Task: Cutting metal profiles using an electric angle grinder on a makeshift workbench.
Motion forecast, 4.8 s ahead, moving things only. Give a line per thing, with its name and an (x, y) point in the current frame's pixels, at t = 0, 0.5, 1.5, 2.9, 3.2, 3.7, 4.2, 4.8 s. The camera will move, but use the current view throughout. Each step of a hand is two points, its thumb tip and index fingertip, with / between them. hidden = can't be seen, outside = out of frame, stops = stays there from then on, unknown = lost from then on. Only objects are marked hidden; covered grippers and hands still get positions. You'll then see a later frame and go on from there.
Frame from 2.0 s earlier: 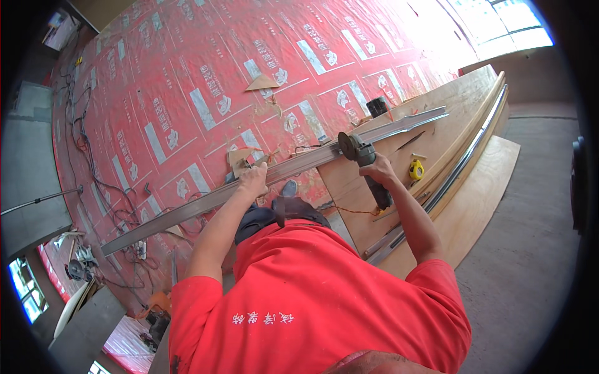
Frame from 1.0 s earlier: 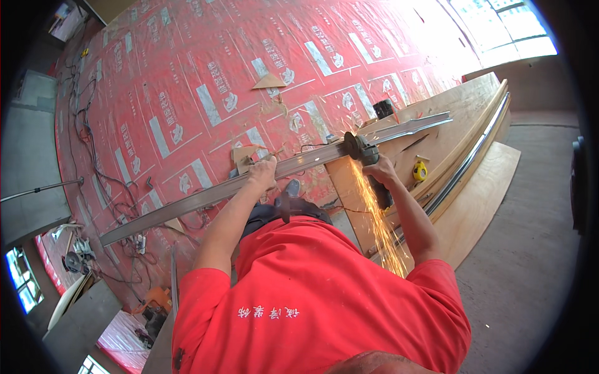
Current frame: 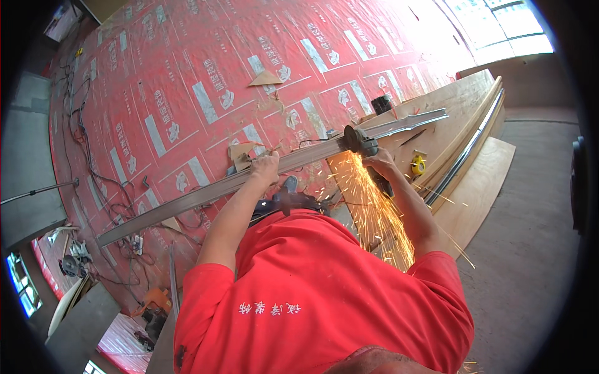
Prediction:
angle grinder: (370, 152) (371, 158) (373, 154) (373, 154) (373, 154) (371, 151) (394, 159) (402, 118)
medium-length metal profile: (267, 170) (268, 170) (270, 170) (271, 170) (271, 170) (270, 170) (241, 177) (149, 273)
left hand: (273, 174)/(272, 160) (273, 174)/(272, 160) (275, 174)/(274, 160) (276, 174)/(274, 160) (276, 174)/(274, 161) (275, 174)/(273, 161) (268, 171)/(264, 155) (146, 265)/(137, 267)
right hand: (364, 164)/(367, 161) (366, 169)/(370, 164) (367, 162)/(370, 159) (368, 164)/(372, 161) (368, 162)/(372, 158) (367, 161)/(372, 159) (388, 162)/(390, 159) (405, 113)/(394, 108)

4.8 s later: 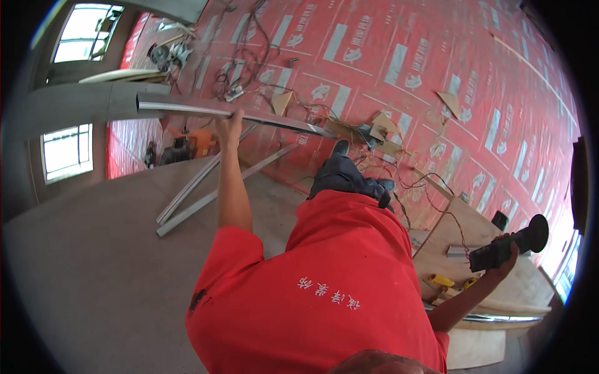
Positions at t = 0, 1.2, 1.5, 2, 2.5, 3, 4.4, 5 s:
angle grinder: (507, 246) (486, 183) (458, 270) (386, 322) (350, 317) (324, 298) (293, 324) (254, 307)
medium-length metal profile: (239, 115) (233, 179) hidden hidden hidden hidden hidden hidden
short metal profile offcut: (461, 251) (461, 251) (461, 251) (491, 257) (500, 191) (414, 173) hidden hidden
long metal profile: (491, 318) (491, 318) (491, 318) (491, 318) (491, 318) (491, 318) (425, 299) (461, 302)
left hand: (245, 107)/(235, 101) (235, 188)/(231, 189) (299, 105)/(296, 107) (454, 251)/(467, 229) (452, 134)/(458, 130) (351, 114)/(363, 112) (344, 274)/(350, 275) (391, 276)/(417, 281)
right hand: (512, 246)/(510, 234) (494, 174)/(489, 177) (465, 270)/(463, 259) (388, 324)/(392, 316) (353, 320)/(360, 311) (323, 297)/(334, 290) (289, 325)/(304, 325) (247, 306)/(265, 312)

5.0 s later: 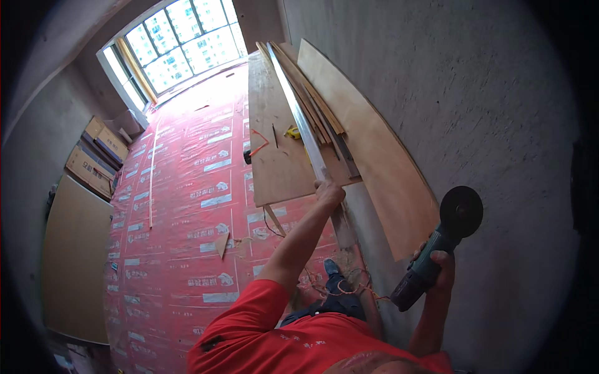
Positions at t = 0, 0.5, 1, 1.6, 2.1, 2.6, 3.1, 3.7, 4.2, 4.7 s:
angle grinder: (436, 249) (423, 244) (371, 185) (294, 117) (276, 124) (226, 186) (200, 202) (201, 196) (216, 188) (268, 131)
medium-length metal profile: hidden hidden hidden hidden hidden hidden (420, 367) (411, 365) outside (211, 279)
long metal profile: (301, 122) (255, 148) (250, 165) (245, 153) (248, 156) (262, 215) stops
left hand: (335, 190)/(318, 170) (260, 209)/(266, 205) (261, 250)/(254, 255) (277, 269)/(264, 271) (285, 276)/(269, 275) (279, 352)/(276, 354) (395, 366)/(395, 370) (405, 368)/(407, 367) outside (271, 328)/(256, 333)
right hand: (437, 256)/(434, 235) (422, 253)/(416, 229) (369, 190)/(362, 174) (291, 118)/(289, 123) (272, 125)/(270, 132) (237, 182)/(232, 187) (188, 222)/(195, 226) (190, 201)/(193, 205) (205, 186)/(207, 191) (260, 127)/(259, 133)

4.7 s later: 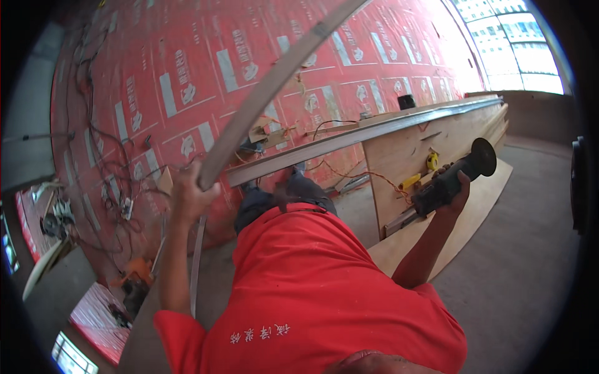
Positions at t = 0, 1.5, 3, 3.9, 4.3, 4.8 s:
angle grinder: (454, 180) (459, 149) (453, 141) (456, 166) (457, 177) (453, 172)
medium-length metal profile: (267, 89) (312, 161) (339, 140) (346, 128) (330, 145) (309, 153)
long metal profile: (374, 132) (374, 152) (395, 134) (411, 115) (406, 125) (390, 130)
left hand: (215, 184)/(204, 163) (215, 193)/(194, 198) (237, 157)/(216, 162) (309, 150)/(301, 134) (279, 172)/(274, 153) (287, 170)/(282, 151)
right hand: (460, 174)/(451, 165) (465, 144)/(456, 134) (457, 136)/(446, 130) (459, 161)/(451, 156) (461, 174)/(452, 168) (454, 169)/(447, 166)

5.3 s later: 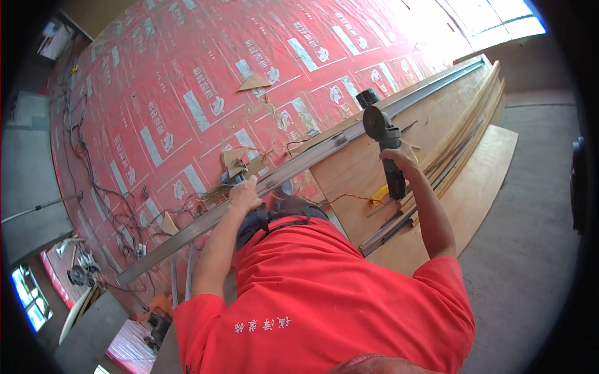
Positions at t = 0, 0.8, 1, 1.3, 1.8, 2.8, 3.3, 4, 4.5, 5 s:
angle grinder: (389, 148) (361, 156) (360, 154) (360, 153) (360, 149) (364, 156) (361, 150) (366, 154) (365, 152) (363, 150)
medium-length metal profile: (248, 194) (233, 205) stops
long metal profile: (323, 150) (308, 158) (304, 160) (302, 162) (299, 166) (297, 166) (295, 164) stops
left hand: (257, 198)/(252, 184) (244, 203)/(240, 190) (244, 202)/(240, 190) (244, 202)/(240, 190) stops
right hand: (382, 155)/(386, 148) (357, 164)/(361, 155) (357, 162)/(360, 153) (357, 161)/(360, 152) (356, 158)/(360, 151) (360, 165)/(365, 161) (357, 157)/(361, 153) (363, 164)/(367, 161) (364, 163)/(367, 160) (360, 159)/(365, 156)

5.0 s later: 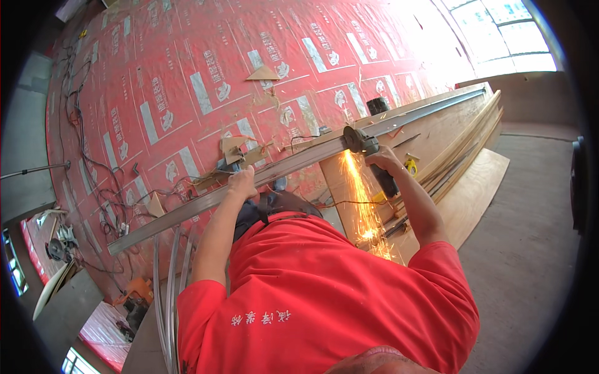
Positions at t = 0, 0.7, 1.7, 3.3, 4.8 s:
angle grinder: (371, 153) (370, 149) (358, 90) (396, 127) (432, 223)
medium-length metal profile: (234, 188) (235, 186) (179, 291) (147, 288) hidden
long metal profile: (318, 151) (319, 153) (365, 167) (365, 167) (451, 121)
left hand: (250, 188)/(248, 174) (251, 186)/(249, 172) (176, 296)/(174, 300) (173, 259)/(161, 259) (364, 152)/(359, 135)
right hand: (367, 162)/(371, 159) (366, 158)/(370, 155) (358, 91)/(351, 92) (394, 120)/(386, 113) (436, 223)/(430, 216)

